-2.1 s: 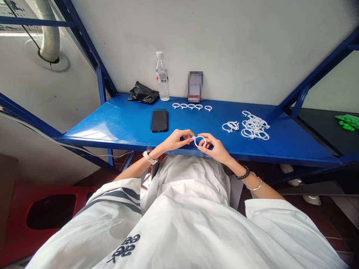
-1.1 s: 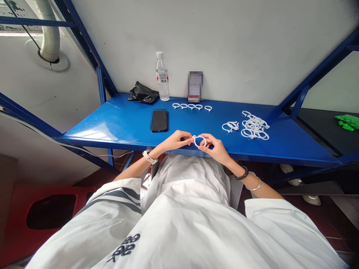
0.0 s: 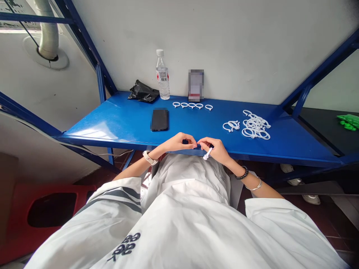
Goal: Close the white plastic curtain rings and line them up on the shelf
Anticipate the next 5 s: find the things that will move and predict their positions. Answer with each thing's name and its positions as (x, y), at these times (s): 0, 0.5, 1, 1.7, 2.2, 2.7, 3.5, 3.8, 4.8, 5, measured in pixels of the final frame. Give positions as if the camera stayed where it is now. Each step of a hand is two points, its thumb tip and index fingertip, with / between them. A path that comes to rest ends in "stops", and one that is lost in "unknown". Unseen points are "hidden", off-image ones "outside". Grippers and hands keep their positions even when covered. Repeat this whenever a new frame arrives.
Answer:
white plastic curtain ring: (208, 153) (214, 148) (203, 141) (201, 152) stops
left hand: (198, 146)/(197, 148) (212, 160)/(211, 156) (200, 142)/(197, 153) (203, 153)/(195, 158) stops
right hand: (200, 143)/(197, 145) (208, 133)/(202, 138) (200, 143)/(201, 145) (203, 153)/(207, 157) stops

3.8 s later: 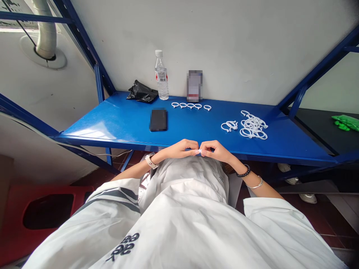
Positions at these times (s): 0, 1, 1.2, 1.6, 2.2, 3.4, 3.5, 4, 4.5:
right hand: (200, 151)/(204, 157) (199, 154)/(203, 157) (200, 154)/(203, 157) (202, 156)/(205, 159) (199, 160)/(203, 160) (199, 155)/(203, 159) stops

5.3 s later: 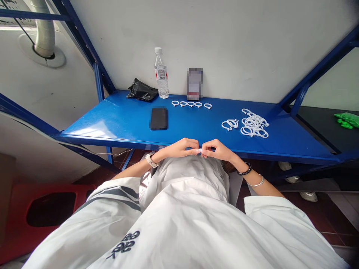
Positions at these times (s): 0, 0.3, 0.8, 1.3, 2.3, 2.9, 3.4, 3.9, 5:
right hand: (200, 152)/(203, 158) (200, 152)/(203, 157) (201, 152)/(204, 158) (201, 152)/(204, 158) (200, 150)/(203, 157) (200, 150)/(204, 158) (202, 150)/(204, 158) (200, 155)/(204, 158) (199, 159)/(202, 159)

